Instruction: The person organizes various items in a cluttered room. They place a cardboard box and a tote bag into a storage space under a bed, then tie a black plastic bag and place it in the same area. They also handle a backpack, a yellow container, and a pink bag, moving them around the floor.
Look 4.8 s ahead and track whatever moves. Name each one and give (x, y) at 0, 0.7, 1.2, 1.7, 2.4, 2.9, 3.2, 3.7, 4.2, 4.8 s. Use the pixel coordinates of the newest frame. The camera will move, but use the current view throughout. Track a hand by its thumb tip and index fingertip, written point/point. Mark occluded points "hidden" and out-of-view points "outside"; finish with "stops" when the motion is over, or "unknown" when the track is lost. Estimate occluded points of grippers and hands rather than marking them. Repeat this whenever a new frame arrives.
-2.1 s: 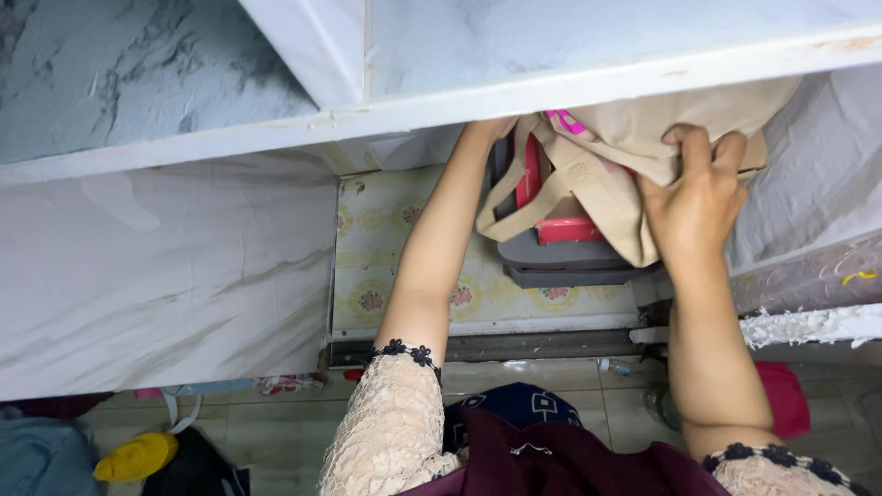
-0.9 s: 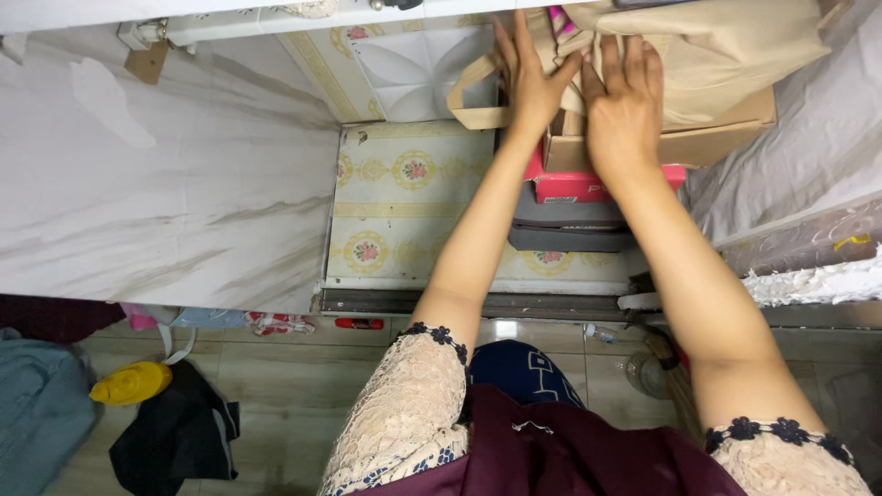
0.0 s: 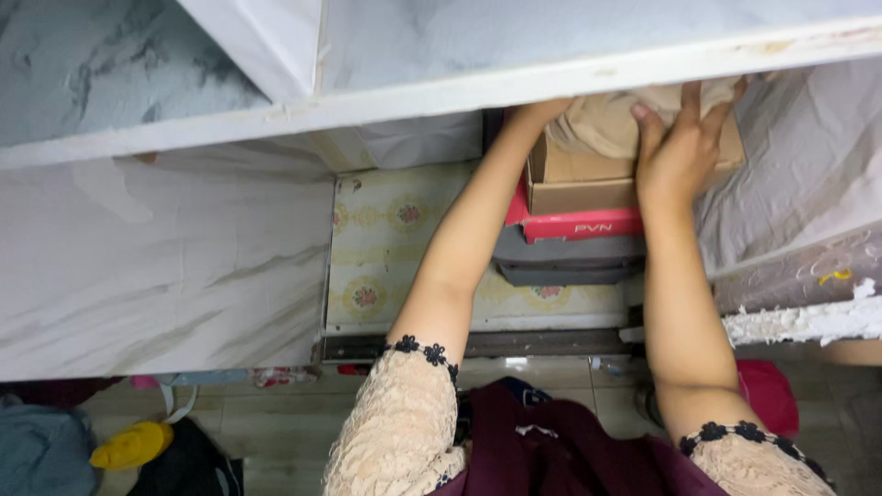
beige tote bag: (627, 118) (610, 96) (636, 108) (627, 119) (629, 118) (510, 251) (466, 365) (442, 470) (560, 239) (586, 199)
left hand: (582, 66)/(579, 51) (496, 44)/(505, 38) (571, 63)/(538, 35) (586, 76)/(546, 45) (565, 99)/(567, 115) (419, 309)/(419, 268) (415, 436)/(402, 408) (419, 421)/(413, 366) (425, 163)/(431, 145) (485, 99)/(472, 82)
right hand: (641, 118)/(705, 70) (642, 114)/(723, 59) (687, 97)/(750, 64) (691, 124)/(691, 142) (608, 188)/(699, 137) (634, 215)/(647, 165) (551, 432)/(533, 348) (489, 436)/(482, 400) (586, 159)/(593, 153) (627, 122)/(649, 81)

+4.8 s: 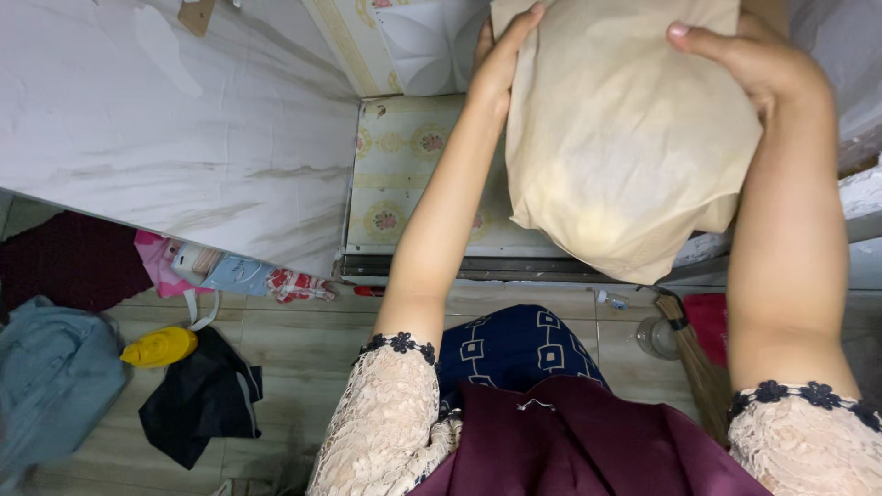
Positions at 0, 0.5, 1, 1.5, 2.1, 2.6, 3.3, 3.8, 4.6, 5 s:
beige tote bag: (627, 131) (652, 101) (654, 91) (671, 50) (706, 61) (690, 52) (702, 25) (709, 24) (723, 10) outside
brown cardboard box: (765, 17) hidden hidden hidden hidden hidden hidden hidden (644, 82) (651, 66)
left hand: (540, 18)/(524, 8) outside/(560, 0) outside/(547, 1) (588, 31)/outside (577, 28)/(577, 25) (620, 84)/(633, 86) (622, 63)/(650, 64) (599, 116)/(601, 98) (615, 99)/(613, 85) (620, 98)/(605, 72)
right hand: (680, 47)/(704, 11) (693, 3)/outside (711, 16)/(708, 5) outside (645, 167)/(665, 71) (675, 142)/(749, 4) (663, 142)/(642, 38) (662, 109)/(630, 65) (647, 23)/outside (654, 24)/outside

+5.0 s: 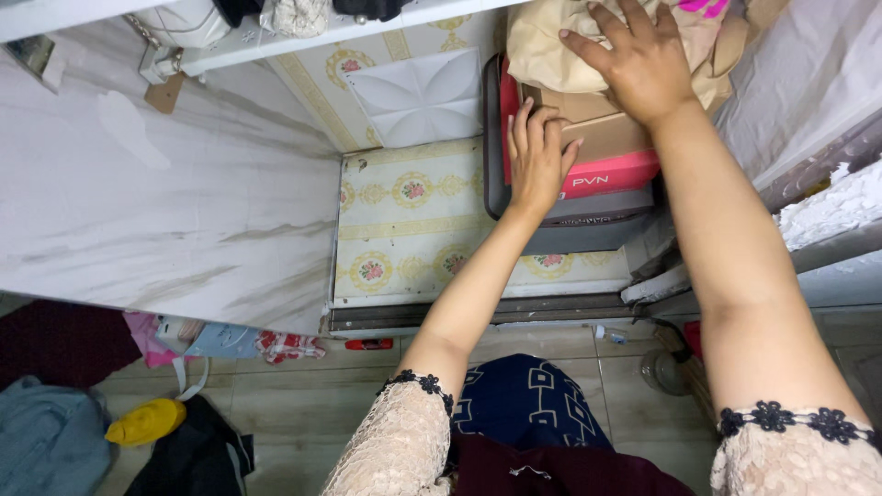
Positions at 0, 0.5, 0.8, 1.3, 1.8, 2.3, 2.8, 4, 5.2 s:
beige tote bag: (620, 48) (640, 63) (640, 63) (640, 63) (640, 63) (640, 63) (640, 63) (640, 63) hidden
brown cardboard box: (599, 121) (606, 128) (612, 119) (616, 129) (633, 145) stops
gray plastic storage container: (586, 220) (586, 220) (586, 220) (586, 220) (603, 235) (575, 235) (580, 233) (575, 218) (577, 271)
left hand: (580, 145)/(563, 124) (599, 154)/(575, 95) (586, 141)/(521, 97) (564, 135)/(531, 93) (504, 164)/(491, 154) (512, 200)/(510, 192) (523, 217)/(502, 201) (484, 192)/(502, 189) (380, 361)/(378, 350)
right hand: (603, 78)/(570, 40) (628, 113)/(675, 66) (650, 130)/(727, 99) (674, 127)/(743, 124) (672, 194)/(718, 191) (624, 208)/(616, 228) (628, 211)/(615, 226) (492, 183)/(497, 177) (399, 320)/(409, 299)

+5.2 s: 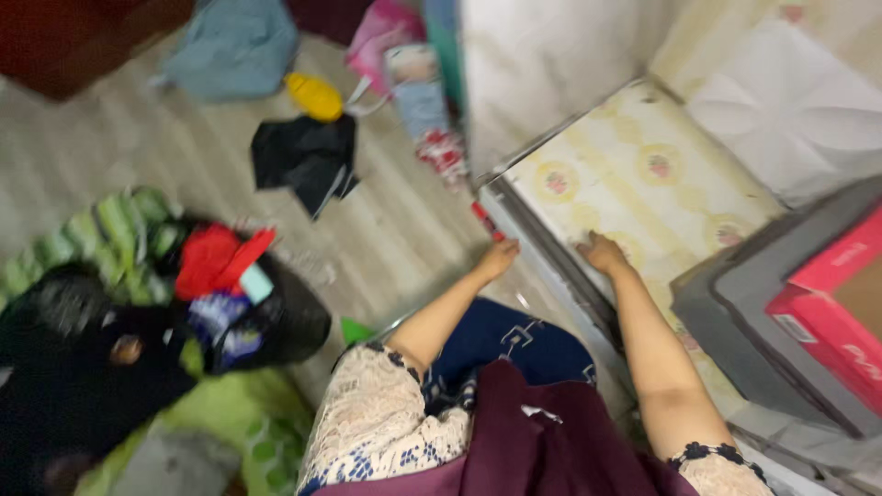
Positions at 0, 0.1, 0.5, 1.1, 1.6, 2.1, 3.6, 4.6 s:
filled black plastic bag: (248, 300) (248, 300) (248, 300) (203, 401) (253, 329) (558, 285) (593, 278) (598, 259)
left hand: (530, 242)/(531, 232) (487, 248)/(488, 240) (326, 362)/(314, 348) (257, 461)/(249, 452) (316, 338)/(296, 329) (504, 208)/(509, 203) (509, 253)/(515, 215) (554, 256)/(560, 217)
right hand: (574, 230)/(591, 222) (543, 236)/(557, 227) (373, 318)/(374, 300) (267, 339)/(266, 327) (349, 265)/(358, 269) (675, 286)/(680, 273) (606, 274)/(616, 273) (606, 287)/(668, 240)

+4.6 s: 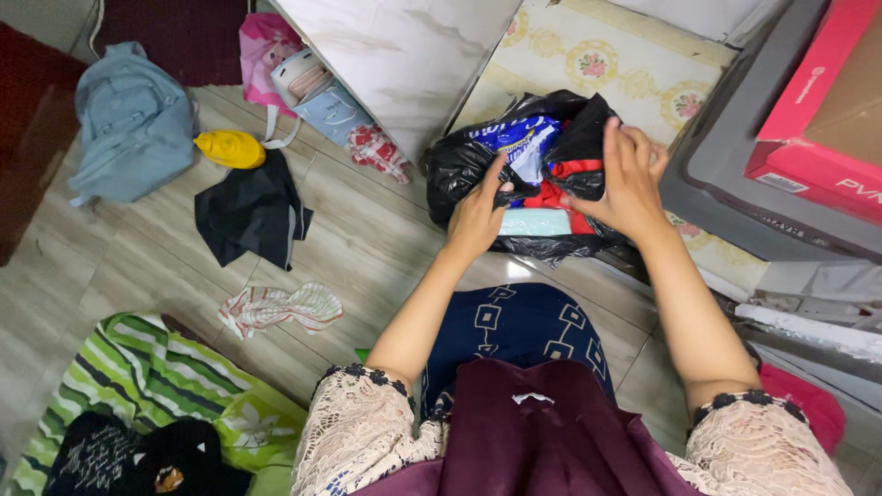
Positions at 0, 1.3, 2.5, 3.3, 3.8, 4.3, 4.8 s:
filled black plastic bag: (537, 179) (569, 169) (580, 154) (576, 156) (569, 156) (578, 138) (572, 133)
left hand: (506, 192)/(497, 152) (599, 171)/(586, 106) (587, 144)/(571, 141) (584, 147)/(580, 153) (545, 152)/(550, 142) (566, 119)/(558, 112) (565, 133)/(569, 113)
right hand: (565, 202)/(606, 132) (618, 163)/(620, 143) (596, 153)/(613, 138) (591, 172)/(596, 160) (610, 173)/(626, 170) (621, 149)/(622, 158) (614, 127)/(645, 148)

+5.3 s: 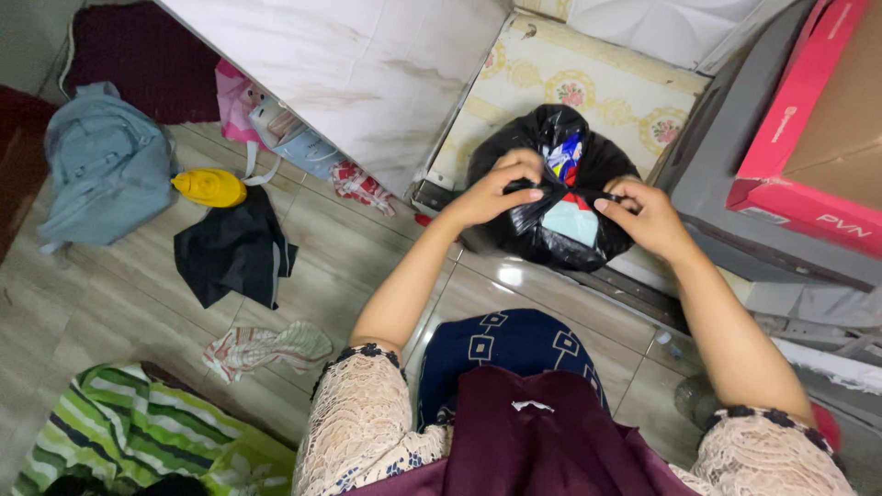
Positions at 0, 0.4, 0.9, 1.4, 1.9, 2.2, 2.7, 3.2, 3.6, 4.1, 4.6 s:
filled black plastic bag: (554, 186) (559, 195) (560, 197) (555, 198) (559, 194) (563, 197) (569, 193) (568, 182) (560, 133) (689, 67) (672, 54)
left hand: (541, 196)/(538, 188) (586, 204)/(566, 180) (570, 184)/(558, 180) (555, 201)/(553, 185) (567, 192)/(559, 187) (566, 197)/(557, 189) (567, 186)/(567, 182) (519, 200)/(512, 184) (511, 177)/(492, 174) (625, 77)/(601, 49) (628, 100)/(617, 67)
right hand: (598, 209)/(609, 210) (581, 172)/(577, 171) (571, 205)/(576, 179) (566, 193)/(573, 181) (572, 194)/(574, 186) (576, 203)/(572, 190) (576, 210)/(579, 194) (583, 207)/(590, 186) (602, 123)/(605, 124) (681, 37)/(697, 44) (657, 38)/(694, 16)

